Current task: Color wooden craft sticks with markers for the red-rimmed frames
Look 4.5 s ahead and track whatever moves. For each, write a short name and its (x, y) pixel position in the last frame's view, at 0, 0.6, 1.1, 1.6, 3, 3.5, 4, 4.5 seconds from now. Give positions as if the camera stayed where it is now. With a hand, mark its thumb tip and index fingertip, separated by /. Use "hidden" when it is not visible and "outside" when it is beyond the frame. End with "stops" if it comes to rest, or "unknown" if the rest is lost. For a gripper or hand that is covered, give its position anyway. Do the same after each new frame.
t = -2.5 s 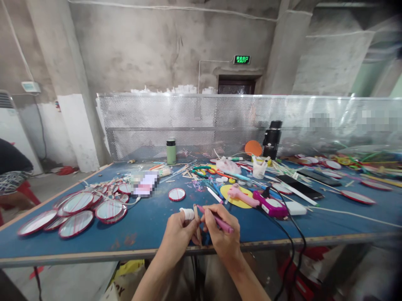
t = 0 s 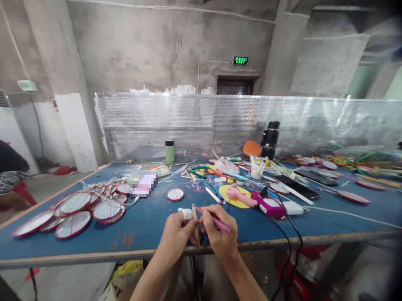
pink marker: (214, 220) (215, 219) (214, 221) (214, 221) (213, 219) (213, 218) (215, 197) (215, 202)
wooden craft stick: (196, 222) (196, 222) (196, 222) (196, 222) (197, 223) (196, 223) (195, 215) (194, 213)
left hand: (203, 216)/(200, 230) (203, 217)/(200, 229) (203, 217)/(200, 230) (204, 217)/(200, 229) (204, 216)/(200, 231) (203, 216)/(198, 232) (202, 208)/(198, 214) (200, 207)/(198, 209)
right hand: (205, 211)/(200, 216) (206, 211)/(202, 215) (204, 212)/(200, 216) (205, 212)/(200, 215) (203, 211)/(199, 213) (204, 211)/(199, 212) (206, 189)/(205, 199) (204, 195)/(202, 199)

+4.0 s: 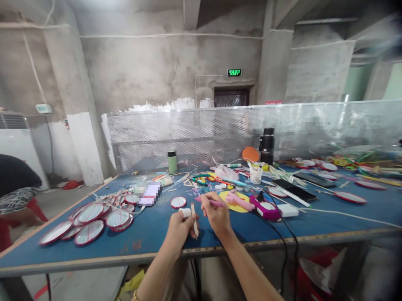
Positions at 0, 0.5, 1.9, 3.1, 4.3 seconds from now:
pink marker: (211, 201) (212, 206) (208, 209) stops
right hand: (203, 195)/(203, 204) (201, 200)/(201, 205) (200, 205)/(199, 210) (199, 207)/(195, 211) (199, 205)/(198, 212)

